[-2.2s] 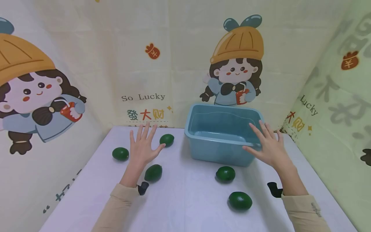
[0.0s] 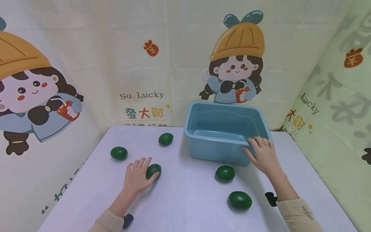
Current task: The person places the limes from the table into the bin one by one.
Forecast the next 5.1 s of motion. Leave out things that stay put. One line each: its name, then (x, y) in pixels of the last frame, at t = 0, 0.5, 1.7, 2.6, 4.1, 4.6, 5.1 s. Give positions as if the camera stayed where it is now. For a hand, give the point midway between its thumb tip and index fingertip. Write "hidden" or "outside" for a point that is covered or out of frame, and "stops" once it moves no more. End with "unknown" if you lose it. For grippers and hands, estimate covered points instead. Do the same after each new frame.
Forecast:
green lime: (154, 172) (154, 172) (153, 172) (154, 171) (162, 155) (163, 147) (166, 139)
left hand: (153, 167) (153, 172) (150, 176) (151, 174) (160, 159) (160, 150) (163, 142)

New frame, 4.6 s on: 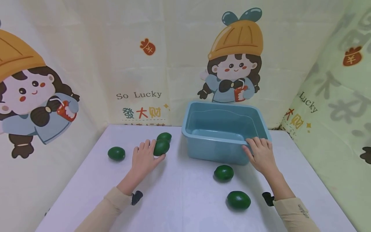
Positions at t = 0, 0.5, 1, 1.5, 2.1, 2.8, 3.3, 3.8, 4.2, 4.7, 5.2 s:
green lime: (161, 148) (165, 139) (166, 135) (169, 129) (177, 123) (189, 120) (195, 118) (201, 114) (201, 113) (202, 113) (206, 114)
left hand: (158, 150) (161, 142) (163, 136) (166, 130) (175, 124) (186, 120) (193, 118) (200, 115) (200, 114) (201, 115) (205, 115)

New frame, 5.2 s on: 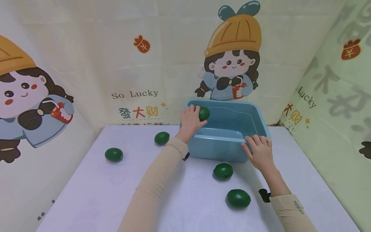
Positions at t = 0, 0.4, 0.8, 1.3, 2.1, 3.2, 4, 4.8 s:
green lime: (203, 114) (205, 114) (206, 116) (202, 129) stops
left hand: (203, 114) (204, 115) (204, 116) (205, 115) (203, 114) (194, 112) (180, 110) (169, 116)

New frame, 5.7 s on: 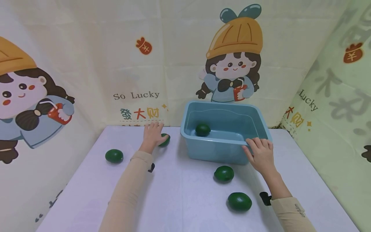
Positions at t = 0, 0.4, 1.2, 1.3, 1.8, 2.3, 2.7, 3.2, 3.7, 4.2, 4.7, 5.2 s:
left hand: (164, 130) (163, 134) (160, 139) stops

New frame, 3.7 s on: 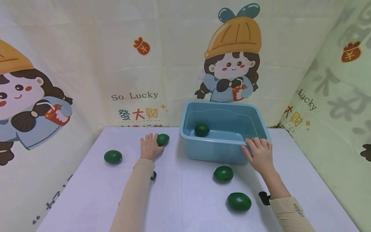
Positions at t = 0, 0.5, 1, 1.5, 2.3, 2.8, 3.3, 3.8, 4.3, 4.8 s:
green lime: (163, 140) (163, 140) (162, 139) (162, 136) (163, 130) (163, 127) (162, 125) (165, 123) (168, 121) (172, 117)
left hand: (159, 142) (159, 142) (160, 141) (159, 139) (160, 132) (160, 130) (159, 128) (162, 125) (166, 122) (169, 119)

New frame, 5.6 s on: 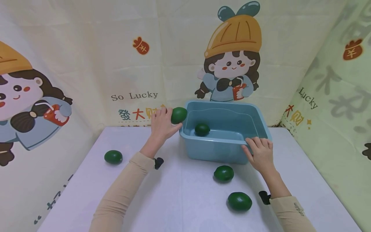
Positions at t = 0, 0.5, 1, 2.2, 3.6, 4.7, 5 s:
green lime: (179, 115) (185, 115) (191, 116) (201, 121) (195, 132) stops
left hand: (176, 117) (182, 117) (189, 118) (199, 122) (199, 122) (195, 119) (192, 119)

